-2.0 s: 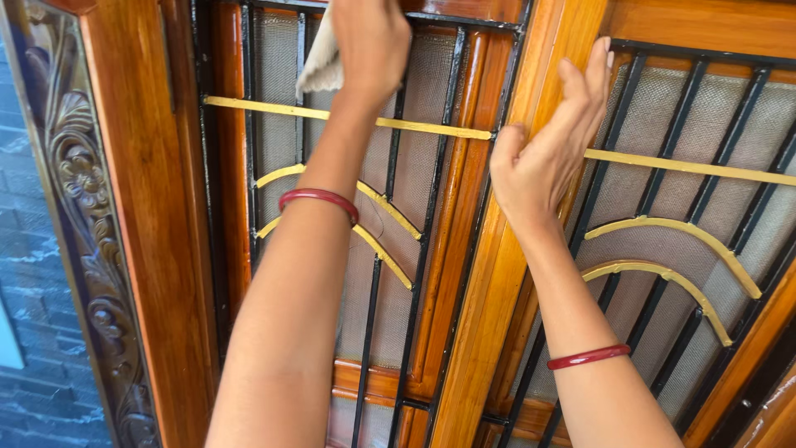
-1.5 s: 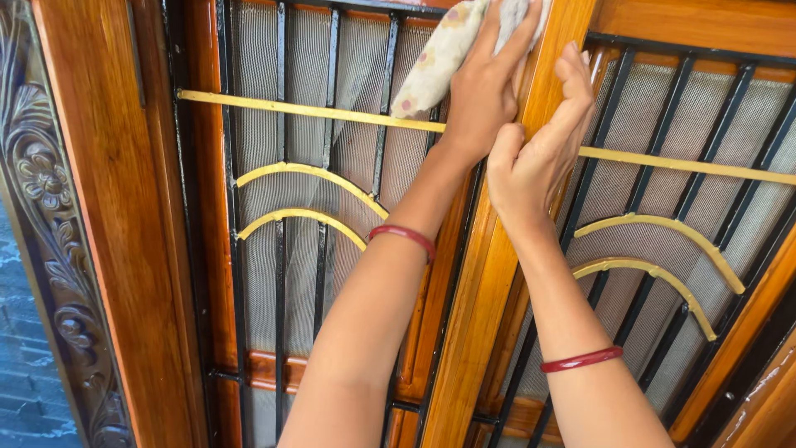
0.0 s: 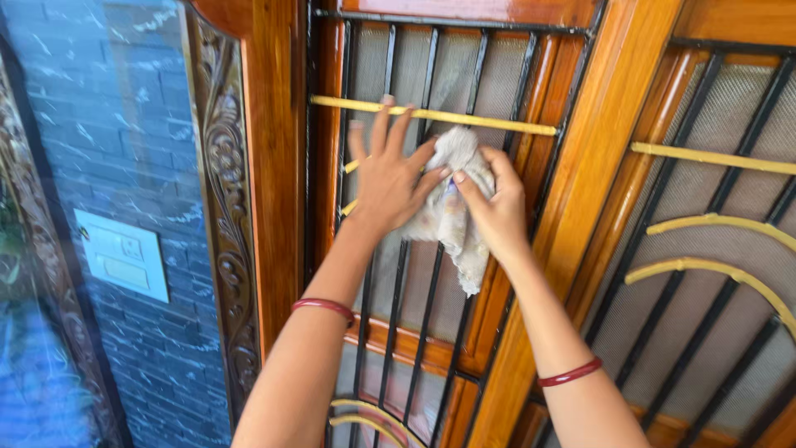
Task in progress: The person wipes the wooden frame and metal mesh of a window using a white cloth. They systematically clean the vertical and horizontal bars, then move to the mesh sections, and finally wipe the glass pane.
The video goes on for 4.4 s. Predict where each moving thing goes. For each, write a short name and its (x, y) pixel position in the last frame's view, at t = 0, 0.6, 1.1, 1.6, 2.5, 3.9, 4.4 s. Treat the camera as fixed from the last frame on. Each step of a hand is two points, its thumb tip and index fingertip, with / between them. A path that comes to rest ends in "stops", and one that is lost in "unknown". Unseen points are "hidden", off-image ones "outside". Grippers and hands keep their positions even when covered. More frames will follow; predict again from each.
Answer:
white cleaning cloth: (455, 205) (423, 151) (325, 44) (287, 16) (290, 88) (292, 124) (294, 168)
wood-framed glass window shutter: (118, 236) (131, 196) (136, 173) (153, 178) (146, 178) (125, 185) (126, 191)
left hand: (439, 173)/(428, 140) (271, 133)/(241, 79) (284, 139)/(238, 81) (288, 142)/(243, 84) (281, 131)/(238, 84) (254, 132)/(235, 93) (252, 133)/(231, 95)
right hand: (458, 175)/(469, 150) (437, 139)/(443, 112) (346, 43)/outside (307, 40)/(288, 20) (298, 112)/(285, 94) (300, 156)/(285, 122) (297, 201)/(288, 189)

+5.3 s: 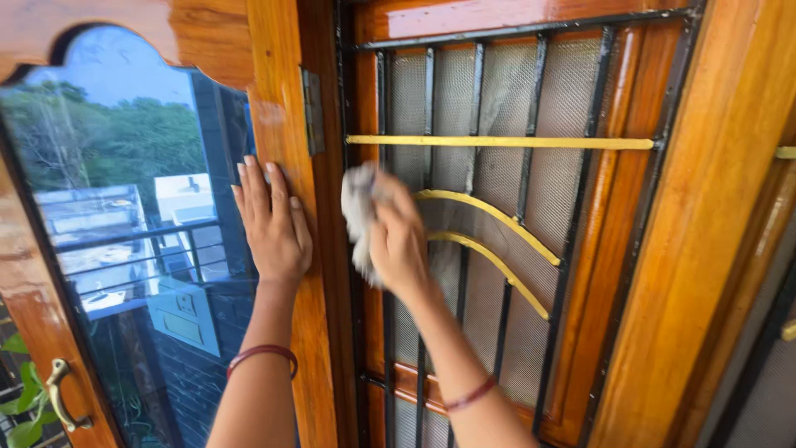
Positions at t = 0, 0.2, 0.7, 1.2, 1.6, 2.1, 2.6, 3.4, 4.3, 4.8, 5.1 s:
white cleaning cloth: (362, 218) (340, 120) (323, 66) (321, 37) (330, 98) (339, 199) (365, 212) (384, 158) (397, 160) (403, 158) (466, 108)
wood-framed glass window shutter: (162, 255) (161, 252) (157, 253) (161, 252) (160, 263) (156, 265) (147, 270) (144, 274) (138, 277) (144, 273) (161, 270)
right hand: (380, 217)/(364, 201) (345, 126)/(347, 118) (343, 67)/(313, 42) (341, 41)/(318, 15) (351, 125)/(324, 101) (351, 224)/(328, 205) (377, 231)/(356, 227) (374, 140)/(362, 128) (400, 184)/(376, 147) (413, 163)/(395, 150) (480, 121)/(460, 93)

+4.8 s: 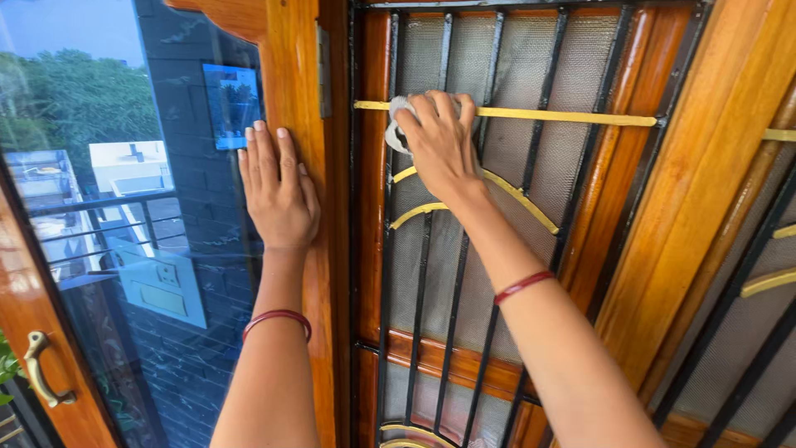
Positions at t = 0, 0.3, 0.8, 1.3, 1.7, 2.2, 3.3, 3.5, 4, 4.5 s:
white cleaning cloth: (408, 122) (475, 74) (483, 120) (522, 129) (533, 114) (543, 125) (573, 100) (529, 55) (513, 66) (431, 17)
wood-framed glass window shutter: (147, 230) (164, 227) (178, 225) (189, 223) (189, 225) (188, 227) (180, 230) (178, 230) (157, 235) (157, 234)
left hand: (297, 168)/(280, 128) (296, 167)/(278, 127) (298, 167)/(282, 128) (295, 169)/(279, 130) (294, 168)/(277, 130) (325, 195)/(284, 162) unknown
right hand: (417, 128)/(401, 114) (487, 88)/(471, 58) (454, 115)/(441, 97) (497, 138)/(485, 115) (491, 124)/(499, 103) (494, 118)/(503, 103) (511, 97)/(496, 91) (517, 48)/(500, 28) (454, 54)/(451, 49) (438, 19)/(435, 0)

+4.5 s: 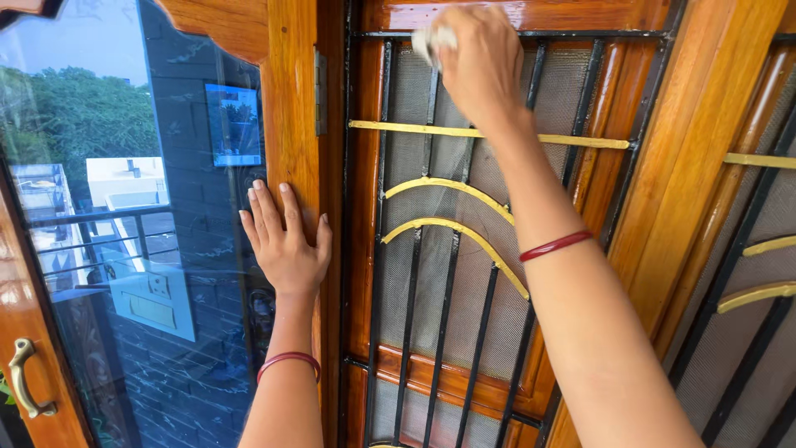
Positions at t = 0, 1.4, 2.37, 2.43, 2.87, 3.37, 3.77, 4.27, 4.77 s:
white cleaning cloth: (435, 45) (363, 87) (553, 62) (559, 60) (558, 130) (598, 126) (632, 122) (569, 234) (605, 165)
wood-framed glass window shutter: (159, 243) (144, 249) (185, 232) (187, 228) (195, 235) (207, 240) (211, 244) (204, 262) (220, 287)
right hand: (442, 47)/(440, 30) (362, 110)/(366, 87) (560, 96)/(552, 70) (562, 100)/(558, 71) (567, 132)/(556, 119) unknown

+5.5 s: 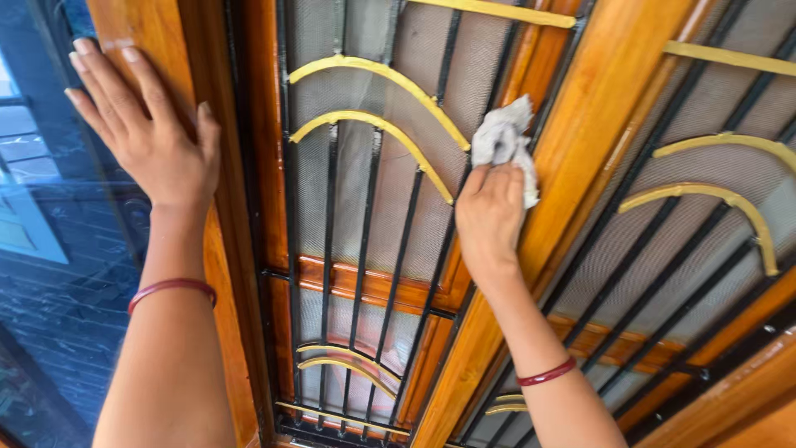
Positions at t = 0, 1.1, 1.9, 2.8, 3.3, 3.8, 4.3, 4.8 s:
white cleaning cloth: (506, 143) (491, 110) (595, 29) (507, 244) (528, 154) (512, 179) (489, 254) (495, 229)
wood-framed glass window shutter: (75, 212) (147, 203) stops
left hand: (202, 109)/(130, 48) (487, 148)/(482, 87) (563, 102)/(631, 21) (475, 265)/(514, 238) (546, 190)/(537, 128) (531, 207)/(530, 164) (487, 283)/(497, 246) (484, 240)/(491, 194)
right hand: (482, 186)/(493, 167) (565, 108)/(600, 59) (625, 131)/(698, 68) (604, 133)/(673, 73) (584, 133)/(635, 87) (586, 137)/(629, 92) stops

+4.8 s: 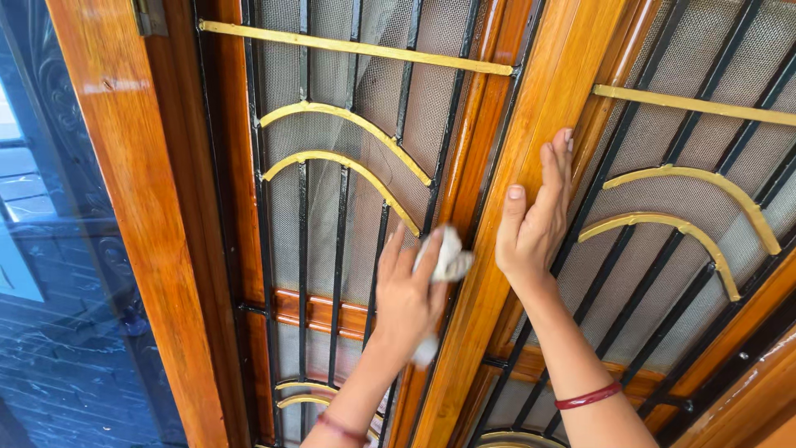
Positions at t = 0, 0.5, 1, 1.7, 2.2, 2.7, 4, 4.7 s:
white cleaning cloth: (445, 268) (455, 263) (441, 304) (432, 338) (407, 334) (256, 154) (227, 92) (264, 120)
left hand: (437, 278)/(439, 233) (477, 289)/(480, 244) (469, 336)/(466, 294) (443, 361)/(454, 336) (388, 350)/(409, 320) (302, 158)/(288, 119) (222, 59)/(205, 35) (299, 115)/(309, 70)
right hand: (517, 185)/(547, 145) (516, 184)/(543, 146) (519, 185)/(541, 148) (517, 184)/(544, 146) (436, 225)/(458, 186) (385, 188)/(433, 151) (391, 200)/(422, 166) (384, 202)/(417, 166)

